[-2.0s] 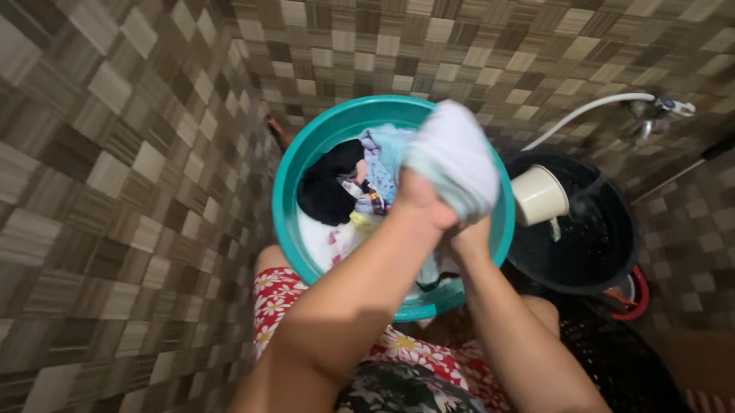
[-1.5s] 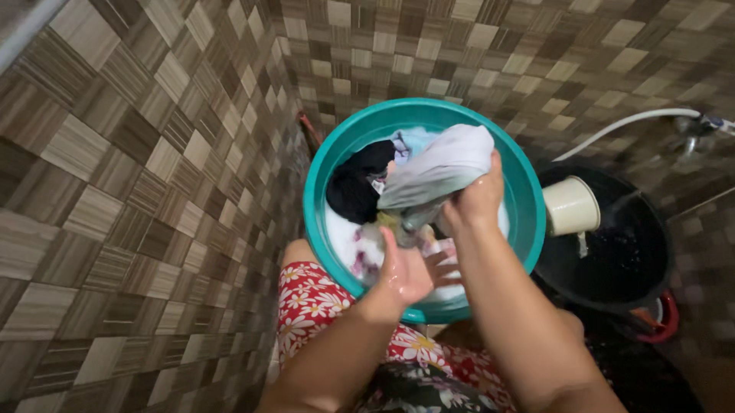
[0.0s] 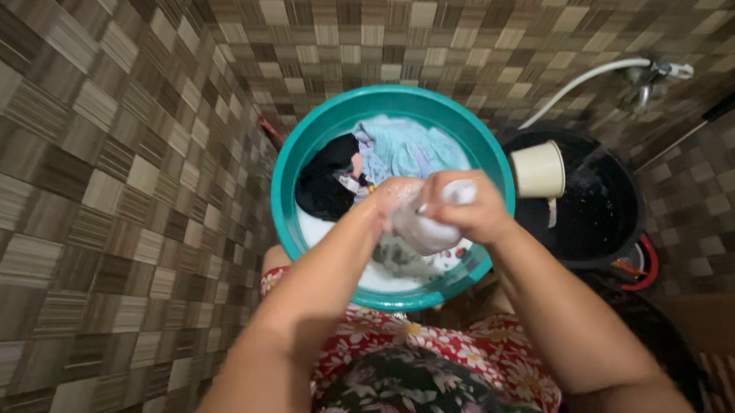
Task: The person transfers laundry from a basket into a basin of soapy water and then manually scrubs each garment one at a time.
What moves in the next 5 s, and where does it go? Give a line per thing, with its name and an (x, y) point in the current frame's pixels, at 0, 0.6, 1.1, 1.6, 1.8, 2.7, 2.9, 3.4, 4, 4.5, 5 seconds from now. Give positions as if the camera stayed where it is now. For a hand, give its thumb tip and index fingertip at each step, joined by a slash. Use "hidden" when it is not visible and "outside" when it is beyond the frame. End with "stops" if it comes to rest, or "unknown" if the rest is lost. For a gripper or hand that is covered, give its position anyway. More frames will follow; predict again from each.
white garment: (430, 220) (377, 262) (646, 363) outside outside outside hidden hidden hidden hidden hidden
magenta and white striped garment: hidden hidden hidden hidden hidden hidden hidden (387, 254) (440, 256) (412, 250) (398, 234)
left hand: (436, 200)/(440, 214) (423, 239)/(419, 239) (576, 284)/(568, 295) outside outside (495, 296)/(500, 296) (438, 269)/(440, 269) (351, 304)/(351, 297) (448, 245)/(457, 237) (411, 228)/(426, 224) (406, 236)/(395, 181)
right hand: (431, 215)/(436, 211) (370, 278)/(374, 258) (670, 370)/(668, 365) outside outside (512, 290)/(524, 280) (450, 265)/(457, 254) (389, 293)/(392, 285) (436, 257)/(427, 265) (401, 232)/(387, 242) (417, 207)/(422, 193)

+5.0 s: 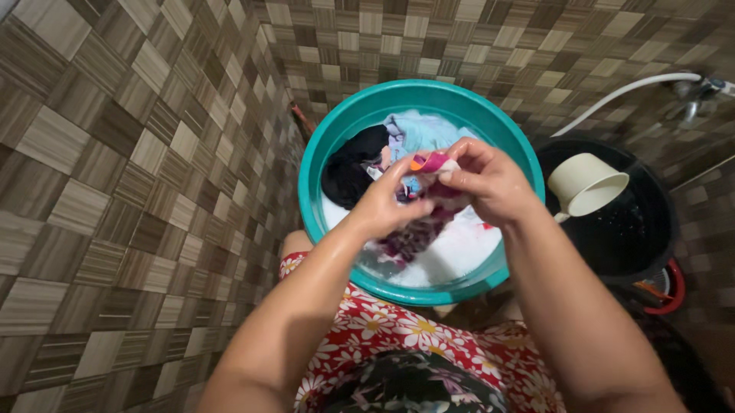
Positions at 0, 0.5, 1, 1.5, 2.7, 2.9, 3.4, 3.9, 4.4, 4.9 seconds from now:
magenta and white striped garment: (423, 209) (448, 198) (414, 248) hidden (464, 203) (419, 251) (412, 248) (411, 245) (409, 241) (500, 186)
left hand: (432, 207)/(426, 154) (490, 135)/(453, 132) (395, 255)/(384, 252) (392, 267)/(383, 267) (503, 143)/(468, 121) (474, 200)/(463, 183) (415, 285)/(396, 231) (406, 274)/(390, 232) (421, 275)/(392, 214) (417, 213)/(420, 211)
right hand: (445, 179)/(451, 166) (519, 162)/(534, 150) (446, 264)/(447, 261) (390, 262)/(397, 246) (510, 181)/(510, 115) (461, 254)/(477, 179) (410, 257)/(413, 252) (377, 238)/(385, 239) (407, 233)/(408, 247) (550, 159)/(533, 152)

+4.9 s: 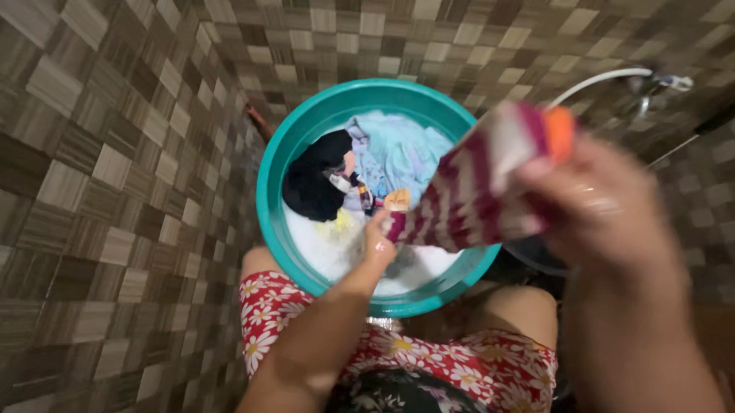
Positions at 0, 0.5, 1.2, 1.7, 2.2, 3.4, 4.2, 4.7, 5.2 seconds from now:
magenta and white striped garment: (477, 184) (452, 176) (421, 166) (426, 202) (465, 191) (438, 225) outside outside hidden
left hand: (393, 211)/(396, 207) (437, 138)/(458, 139) (372, 191)/(431, 181) (436, 174)/(431, 157) (425, 172)/(424, 175) (429, 205)/(432, 210) outside (619, 399)/(620, 410) (435, 268)/(439, 267)
right hand: (533, 169)/(514, 159) (421, 236)/(439, 181) (433, 169)/(462, 124) (418, 254)/(426, 229) (501, 171)/(495, 161) (465, 217)/(463, 206) outside outside/(661, 410) (456, 271)/(460, 260)

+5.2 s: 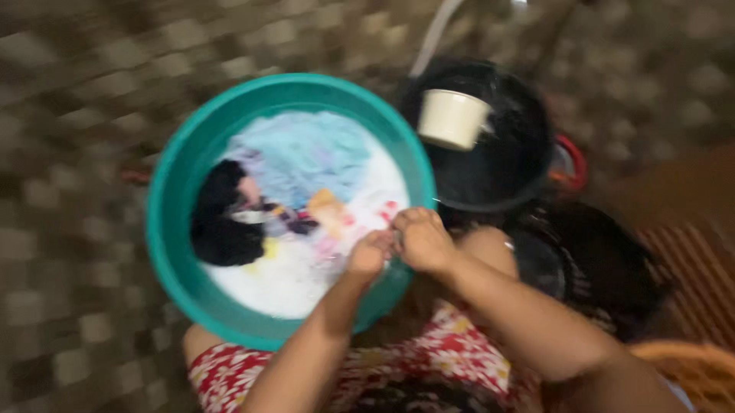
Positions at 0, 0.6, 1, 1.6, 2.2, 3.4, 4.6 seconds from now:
white and red jersey: (381, 215) (320, 259) (320, 260) (326, 199) (323, 239) (325, 255) (259, 90)
left hand: (387, 242)/(392, 238) (313, 294)/(311, 275) (333, 285)/(323, 273) (234, 240)/(210, 244) (263, 239)/(255, 240) (337, 280)/(331, 281) (26, 11)/outside
right hand: (398, 241)/(397, 228) (345, 277)/(342, 273) (332, 266)/(314, 264) (411, 111)/(398, 111) (342, 192)/(340, 191) (369, 283)/(357, 274) unknown

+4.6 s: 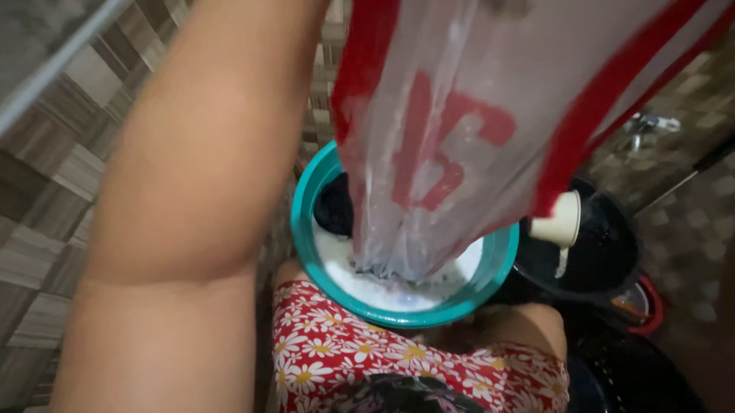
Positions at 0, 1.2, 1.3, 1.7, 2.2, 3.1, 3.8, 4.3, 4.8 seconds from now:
white and red jersey: (471, 132) (406, 302) (415, 288) (400, 259) (501, 157) (471, 158) (434, 173) (438, 209) (466, 209)
left hand: (417, 50)/(421, 34) (373, 318)/(373, 304) (373, 319)/(372, 309) (392, 247)/(393, 244) (462, 261)/(386, 208) (458, 120)/(469, 115) (397, 218)/(433, 219) (435, 163)/(426, 150) (459, 193)/(454, 182)

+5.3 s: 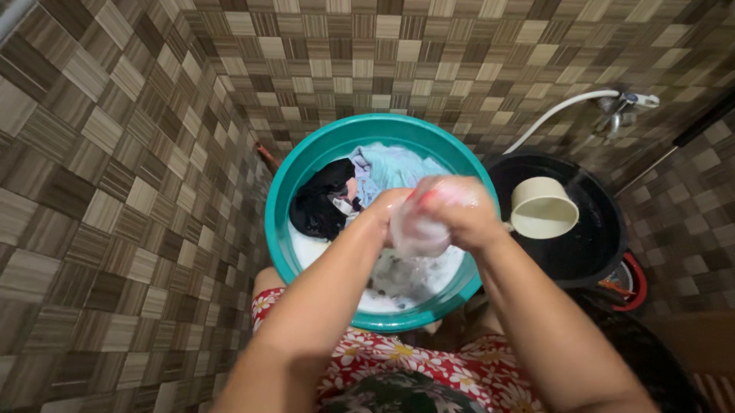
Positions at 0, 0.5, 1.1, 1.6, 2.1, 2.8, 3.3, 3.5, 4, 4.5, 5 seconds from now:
white and red jersey: (420, 220) (361, 293) (469, 263) outside outside hidden hidden hidden hidden hidden hidden
small orange cloth: hidden hidden (384, 241) (384, 241) (384, 241) (384, 241) hidden hidden hidden hidden (390, 214)
chrome faucet handle: (641, 100) (641, 100) (641, 100) (641, 100) (641, 100) (641, 100) (641, 100) (641, 100) (643, 81) (648, 76) hidden
left hand: (430, 198)/(443, 210) (419, 249)/(422, 248) (442, 228)/(450, 241) outside outside (581, 275)/(588, 284) (565, 169)/(569, 165) (572, 144)/(579, 137) (574, 144)/(582, 138) (562, 143)/(568, 138) (381, 219)/(376, 210)
right hand: (428, 208)/(420, 207) (357, 312)/(360, 300) (511, 250)/(503, 248) outside outside (606, 267)/(614, 258) (589, 150)/(602, 139) (615, 103)/(632, 83) (616, 84)/(631, 87) (615, 82)/(645, 83) (409, 216)/(410, 209)

